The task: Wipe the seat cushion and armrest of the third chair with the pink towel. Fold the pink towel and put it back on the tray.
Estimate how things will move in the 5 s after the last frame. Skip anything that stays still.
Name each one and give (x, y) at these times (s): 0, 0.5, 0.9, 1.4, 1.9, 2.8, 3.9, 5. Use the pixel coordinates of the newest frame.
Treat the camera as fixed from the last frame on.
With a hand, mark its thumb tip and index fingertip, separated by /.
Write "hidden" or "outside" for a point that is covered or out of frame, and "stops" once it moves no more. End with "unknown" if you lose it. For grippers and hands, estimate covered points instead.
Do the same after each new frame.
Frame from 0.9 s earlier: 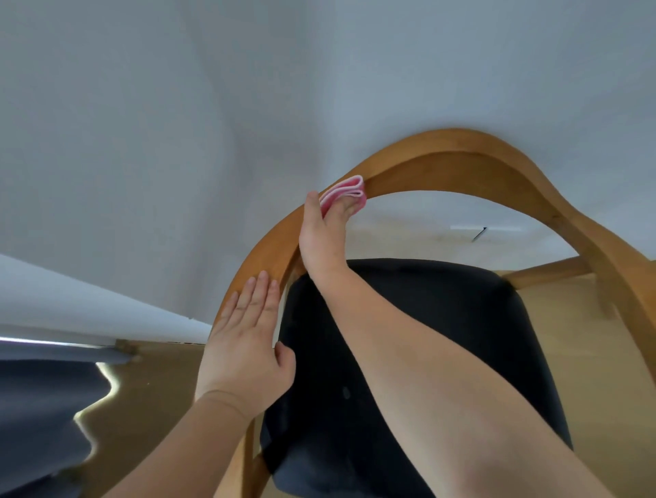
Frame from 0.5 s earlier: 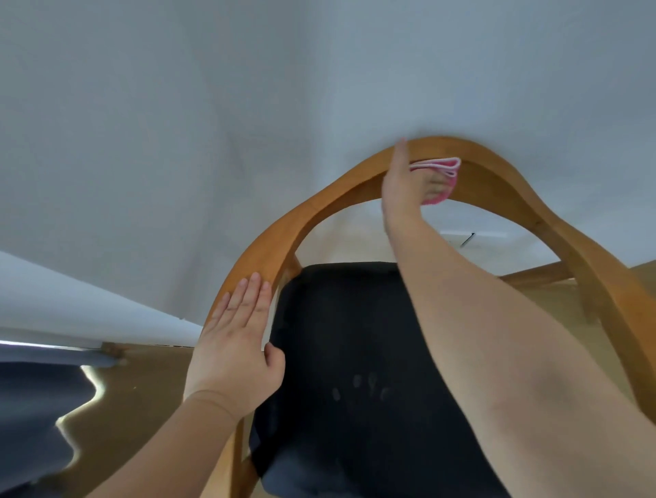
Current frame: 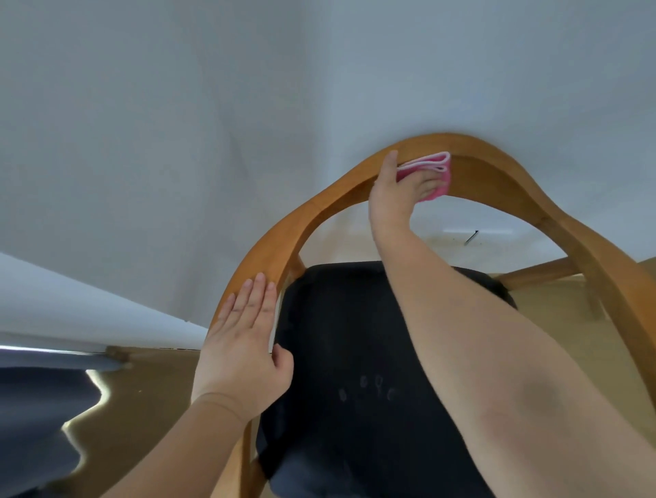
pink towel with white trim: (426, 175) (332, 213) (344, 249) hidden hidden hidden hidden hidden
left hand: (283, 338)/(270, 280) (277, 332)/(270, 281) (260, 322)/(255, 274) unknown
right hand: (391, 154)/(436, 179) (327, 219)/(321, 211) (358, 254)/(332, 249) unknown

